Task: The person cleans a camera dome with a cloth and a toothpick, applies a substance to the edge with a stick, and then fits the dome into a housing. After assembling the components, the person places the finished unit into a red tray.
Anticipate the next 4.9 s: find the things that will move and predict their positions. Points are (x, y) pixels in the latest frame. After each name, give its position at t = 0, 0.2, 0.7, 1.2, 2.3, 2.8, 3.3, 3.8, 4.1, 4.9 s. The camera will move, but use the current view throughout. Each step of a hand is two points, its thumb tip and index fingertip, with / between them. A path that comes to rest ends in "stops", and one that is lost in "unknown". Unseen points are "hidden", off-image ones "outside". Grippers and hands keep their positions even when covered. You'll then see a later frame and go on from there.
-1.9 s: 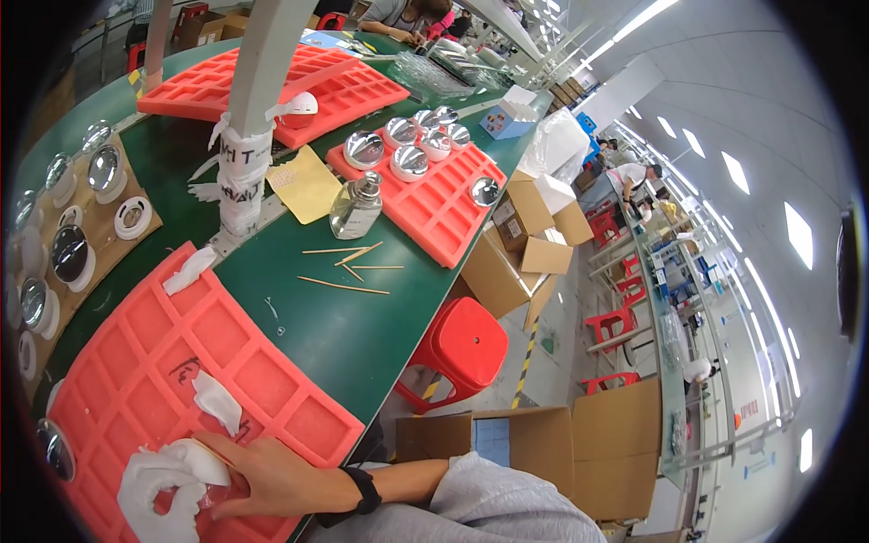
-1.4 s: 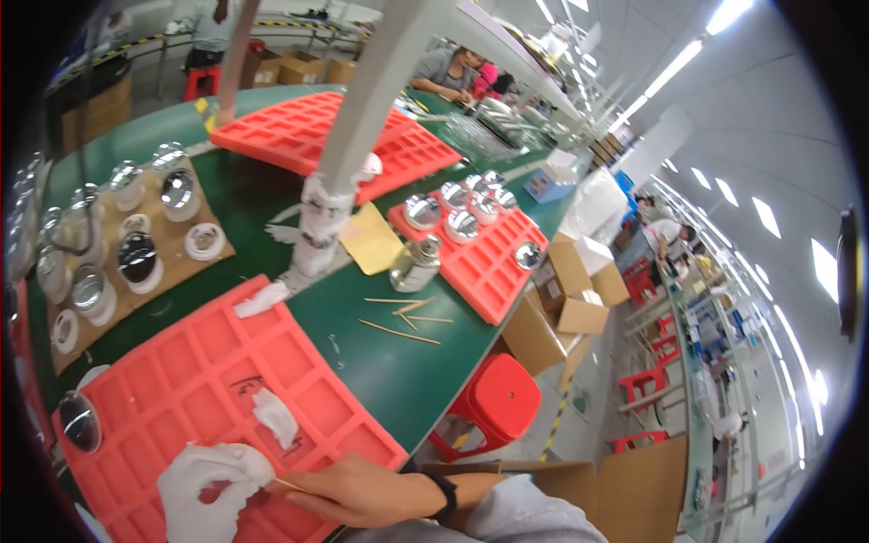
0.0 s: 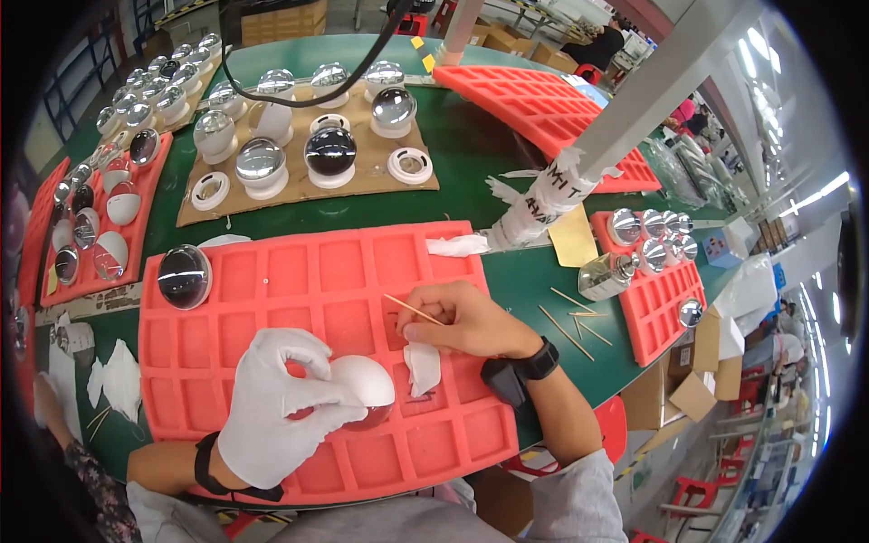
white and clear camera dome: (358, 391) (357, 390) (369, 380) (356, 382) (360, 377) (360, 377) (374, 410) (368, 403) (379, 410) (382, 403)
thin wooden stick: (424, 315) (424, 301) (426, 292) (420, 283) (390, 309) (390, 312) (391, 320) (395, 340) (402, 347) (402, 347)
left hand: (346, 413)/(345, 404) (350, 421)/(345, 406) (354, 418)/(356, 400) (345, 422)/(346, 401) (339, 415)/(303, 401) (306, 408)/(280, 413) (362, 457)/(396, 397) (363, 424)/(383, 367) (367, 432)/(379, 371) (371, 426)/(365, 370)
right hand: (408, 335)/(402, 329) (404, 315)/(401, 319) (410, 310)/(407, 314) (407, 306)/(399, 302) (388, 318)/(382, 308) (387, 319)/(381, 313) (387, 332)/(380, 329) (422, 372)/(428, 356) (418, 439)/(435, 425) (425, 431)/(440, 431)

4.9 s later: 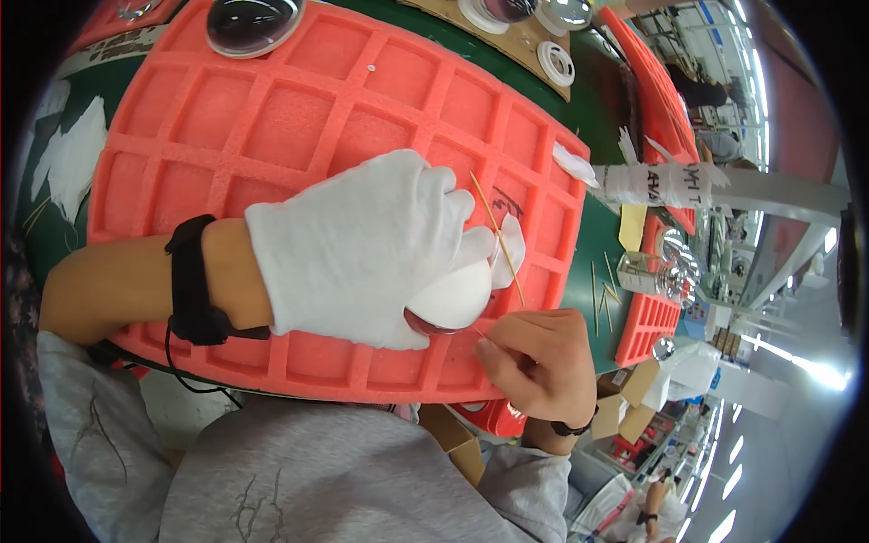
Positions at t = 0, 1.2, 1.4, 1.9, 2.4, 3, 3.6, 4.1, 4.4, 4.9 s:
white and clear camera dome: (449, 293) (454, 281) (426, 276) stops
left hand: (413, 315)/(448, 244) (409, 307)/(493, 245) (445, 316)/(505, 267) (492, 282)/(459, 279) (487, 278)/(464, 280) (479, 291)/(477, 285) (500, 306)/(513, 289) (502, 313)/(516, 277) (502, 292)/(470, 297) (583, 278)/(507, 306)
right hand: (484, 346)/(500, 352) (533, 317)/(564, 345) (533, 316)/(568, 344) (554, 307)/(573, 343) (585, 294)/(603, 339) (602, 312)/(619, 346) (586, 329)/(606, 353) (575, 317)/(593, 341) (576, 294)/(598, 327) (628, 292)/(636, 327)

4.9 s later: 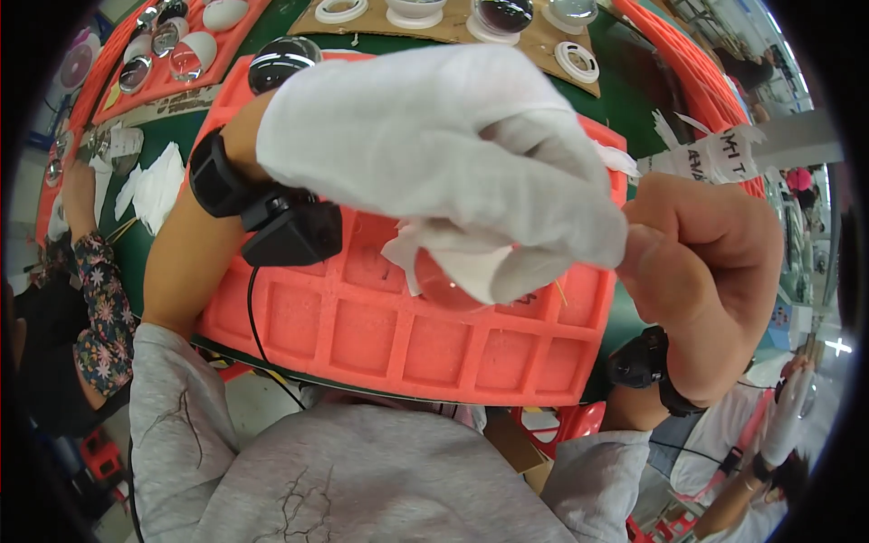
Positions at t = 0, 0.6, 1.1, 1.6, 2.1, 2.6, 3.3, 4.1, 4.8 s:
white and clear camera dome: (462, 269) (462, 269) (462, 269) (462, 269) (467, 275) (452, 282) (457, 285) (455, 306) (463, 304)
thin wooden stick: (559, 289) (559, 289) (559, 289) (559, 289) (559, 289) (647, 245) (510, 300) (503, 314) (503, 316)
left hand: (577, 240)/(494, 274) (551, 106)/(548, 138) (535, 119)/(499, 160) (505, 131)/(491, 164) (480, 262)/(513, 224) (432, 331)/(500, 279) (449, 318)/(479, 240) (447, 340)/(504, 286) (467, 335)/(514, 283)
right hand: (633, 249)/(664, 297) (614, 127)/(612, 174) (551, 130)/(552, 104) (554, 158)/(570, 166) (501, 211)/(516, 206) (541, 211)/(515, 184) (510, 332)/(506, 314) (504, 335)/(514, 319) (512, 334)/(516, 320)

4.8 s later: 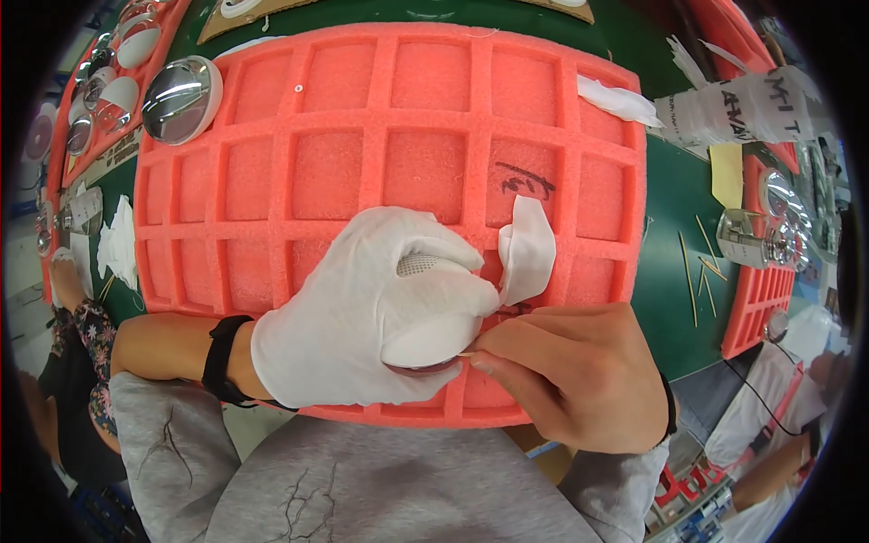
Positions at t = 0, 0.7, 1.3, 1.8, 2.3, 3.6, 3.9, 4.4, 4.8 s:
white and clear camera dome: (430, 326) (442, 335) (441, 327) (449, 328) (450, 329) (459, 324) (461, 316) (452, 321) (460, 320)
right hand: (487, 367)/(491, 351) (510, 389)/(494, 364) (494, 366)/(498, 354) (487, 374)/(487, 367) (487, 366)/(488, 361) (489, 360)/(484, 358) (478, 361)/(480, 357) stops

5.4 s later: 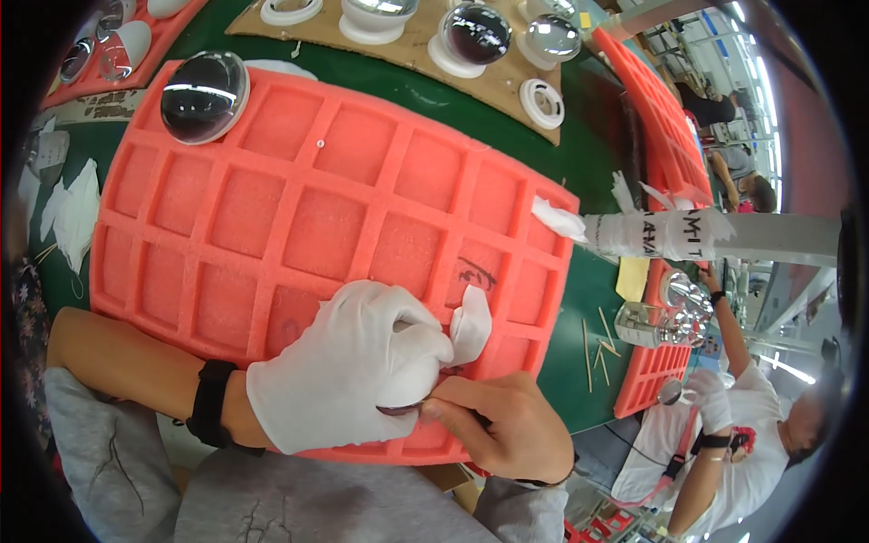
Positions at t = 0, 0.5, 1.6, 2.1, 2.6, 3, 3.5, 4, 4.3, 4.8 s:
white and clear camera dome: (409, 376) (422, 378) (398, 360) (383, 366) (389, 388) (400, 395) (388, 388) (367, 365) (367, 362) (358, 352)
thin wooden stick: (422, 402) (435, 406) hidden hidden hidden hidden hidden (405, 309) (393, 319) (380, 311)
left hand: (400, 406)/(439, 352) (405, 405)/(447, 357) (407, 395)/(431, 347) (386, 394)/(419, 359) (401, 384)/(421, 351) (404, 404)/(437, 363) (380, 396)/(422, 343) (377, 378)/(424, 334) (357, 366)/(413, 325) (342, 358)/(404, 317)
right hand: (432, 408)/(430, 408) (438, 408)/(438, 410) (464, 329)/(450, 359) (439, 325)/(425, 361) (430, 327)/(421, 362) (432, 329)/(423, 362) (425, 335)/(415, 364) (393, 361)/(391, 315) (367, 405)/(381, 287) (356, 403)/(365, 283)

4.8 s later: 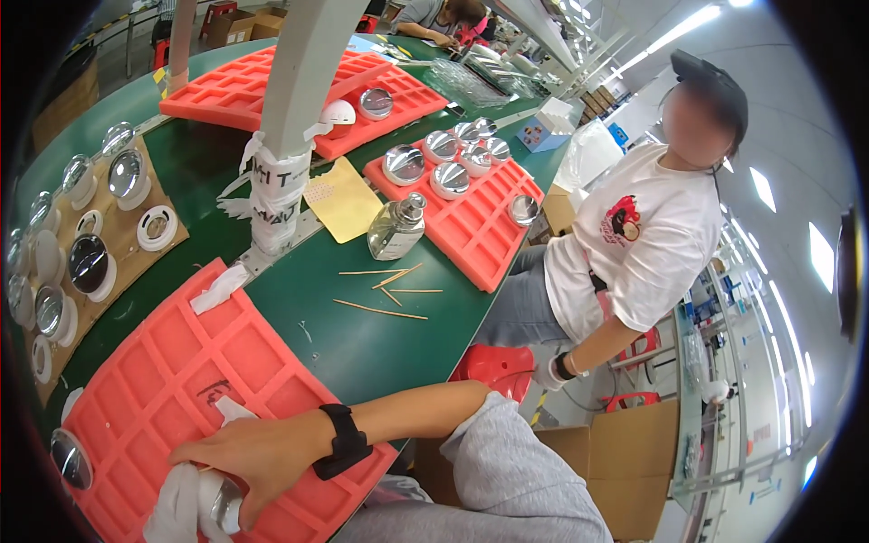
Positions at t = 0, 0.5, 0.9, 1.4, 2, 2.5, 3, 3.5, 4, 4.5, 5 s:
white and clear camera dome: (215, 502) (225, 503) (220, 493) (235, 493) stops
left hand: (207, 514)/(195, 470) (217, 516)/(197, 468) (217, 513)/(191, 462) (213, 502)/(195, 461) (222, 495)/(196, 444) (231, 505)/(199, 447) (234, 508)/(209, 462) (230, 509)/(210, 469) (221, 505)/(199, 466) (234, 508)/(206, 464) (227, 509)/(203, 466)
right hand: (260, 523)/(186, 466) (263, 521)/(189, 463) (273, 523)/(186, 464) (282, 516)/(201, 461) (281, 516)/(204, 468) stops

